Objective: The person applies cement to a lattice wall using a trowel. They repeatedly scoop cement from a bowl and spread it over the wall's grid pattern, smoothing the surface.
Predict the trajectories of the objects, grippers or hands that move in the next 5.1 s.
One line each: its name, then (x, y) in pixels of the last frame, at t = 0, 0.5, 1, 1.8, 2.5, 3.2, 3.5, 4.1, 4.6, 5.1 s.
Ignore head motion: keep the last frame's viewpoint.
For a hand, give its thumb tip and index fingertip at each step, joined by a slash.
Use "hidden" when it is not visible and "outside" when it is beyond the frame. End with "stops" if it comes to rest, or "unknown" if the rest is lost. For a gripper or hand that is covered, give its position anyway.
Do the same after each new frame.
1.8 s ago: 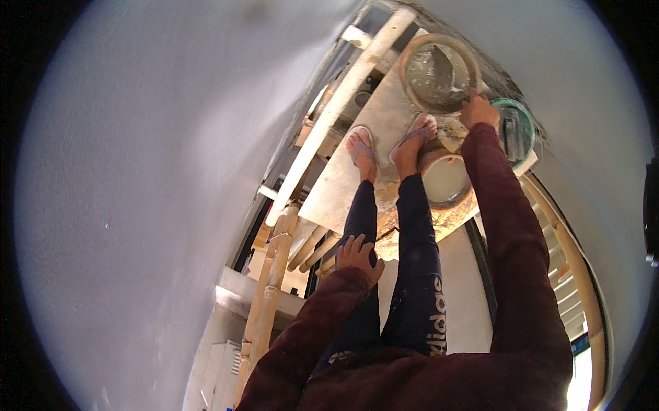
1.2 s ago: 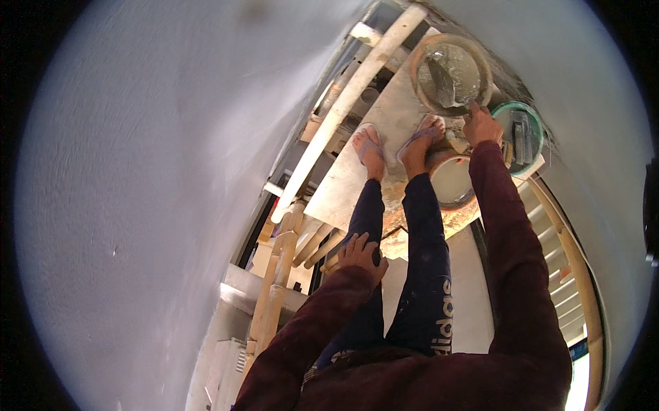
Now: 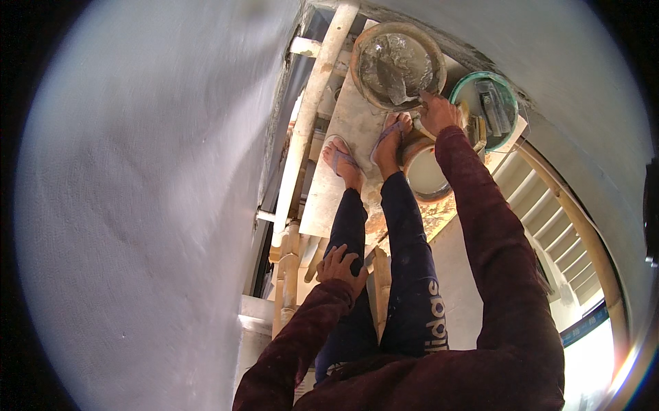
pointed metal trowel: (393, 82) (388, 89) (394, 101) (405, 116) hidden hidden hidden hidden hidden hidden
left hand: (364, 271)/(355, 256) (361, 272)/(352, 257) (356, 273)/(347, 257) (352, 269)/(347, 253) (302, 379)/(278, 394) unknown
right hand: (425, 110)/(422, 95) (414, 116)/(418, 109) (404, 136)/(408, 127) (413, 140)/(418, 135) unknown

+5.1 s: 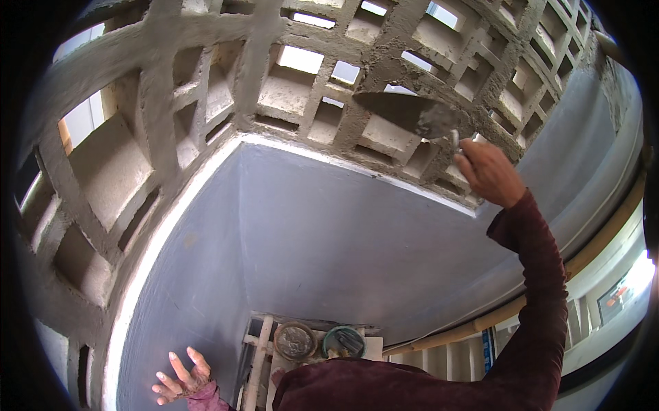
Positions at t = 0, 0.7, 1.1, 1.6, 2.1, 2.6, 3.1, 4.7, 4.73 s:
pointed metal trowel: (418, 115) (404, 133) (424, 117) (413, 111) (424, 109) (387, 147) stops
right hand: (463, 154)/(473, 156) (450, 169)/(459, 168) (461, 163)/(470, 161) (456, 153)/(466, 151) (462, 157)/(473, 154) (435, 165)/(443, 160) (440, 168)/(450, 165) stops

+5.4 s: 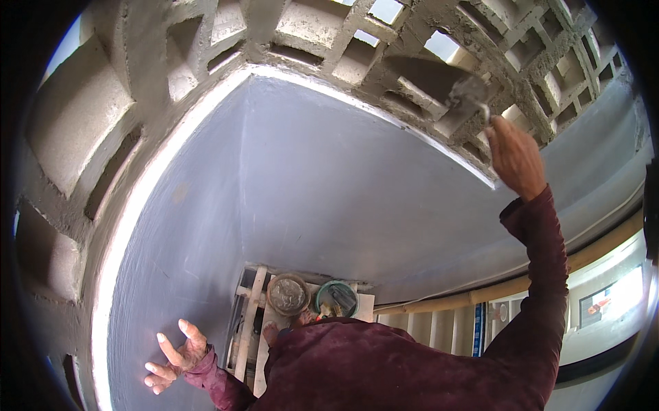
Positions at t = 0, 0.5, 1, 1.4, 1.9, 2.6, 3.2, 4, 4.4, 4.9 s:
pointed metal trowel: (449, 84) (451, 78) (491, 30) (485, 93) (487, 88) (437, 105) (427, 92) (524, 6) (494, 17) outside
right hand: (485, 134)/(496, 134) (486, 128)/(497, 130) (531, 87)/(541, 91) (503, 153)/(518, 134) (492, 145)/(508, 129) (477, 159)/(483, 152) (477, 136)/(480, 132) (554, 67)/(556, 78) (539, 63)/(541, 75) (565, 45)/(561, 54)

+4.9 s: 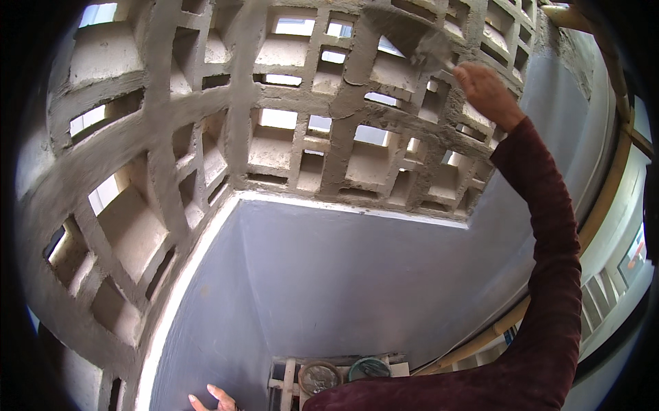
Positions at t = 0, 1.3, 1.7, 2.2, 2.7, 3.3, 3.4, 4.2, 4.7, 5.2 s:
pointed metal trowel: (418, 43) outside (405, 12) (395, 77) (361, 174) (392, 113) (372, 158) (366, 190) (381, 116) (407, 15)
right hand: (456, 72)/(461, 81) outside/(460, 1) (445, 28)/(448, 46) (434, 109)/(438, 110) (401, 192)/(411, 194) (437, 140)/(443, 140) (421, 171)/(428, 168) (407, 207)/(418, 200) (430, 131)/(440, 127) (455, 26)/(462, 31)

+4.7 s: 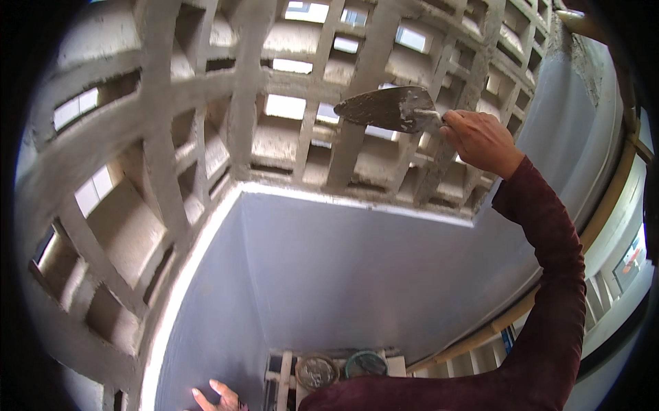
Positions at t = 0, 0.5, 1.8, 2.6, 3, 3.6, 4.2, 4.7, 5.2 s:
pointed metal trowel: (397, 109) (429, 8) outside (415, 56) (378, 157) (366, 185) (395, 168) (399, 149) (412, 109)
left hand: (210, 380)/(194, 386) (209, 380)/(189, 385) (223, 383)/(204, 385) stops
right hand: (447, 128)/(458, 125) (478, 23)/(484, 29) outside (459, 92)/(460, 98) (417, 178)/(426, 181) (407, 202)/(420, 197) (436, 188)/(445, 185) (437, 183)/(446, 177) (452, 140)/(461, 137)

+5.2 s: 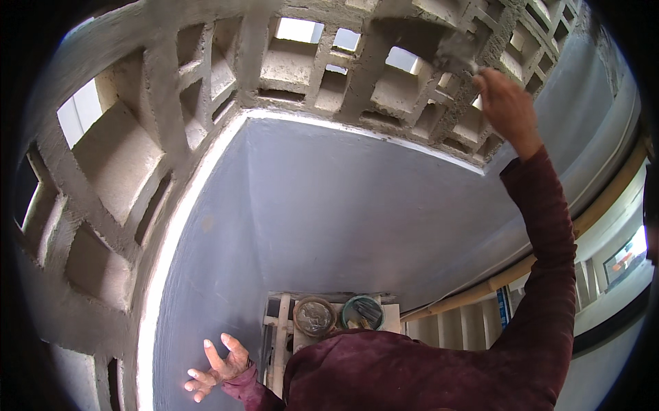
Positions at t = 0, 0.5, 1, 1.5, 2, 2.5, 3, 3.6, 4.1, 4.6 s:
pointed metal trowel: (436, 45) (422, 44) (422, 32) outside (477, 205) (418, 307) (392, 347) (342, 324) (321, 311) (317, 313)
left hand: (221, 337)/(203, 341) (219, 335)/(200, 340) (220, 333)/(202, 336) (215, 331)/(195, 335) (224, 334)/(205, 334) (230, 338)/(209, 325) (328, 384)/(319, 367) (332, 400)/(321, 392) (332, 394)/(321, 392) (332, 393)/(321, 390)
right hand: (476, 82)/(485, 81) (466, 73)/(478, 78) (475, 55)/(483, 59) outside (470, 240)/(473, 247) (402, 335)/(407, 330) (400, 367)/(406, 361) (360, 339)/(360, 333) (340, 322)/(339, 318) (333, 328)/(332, 323)

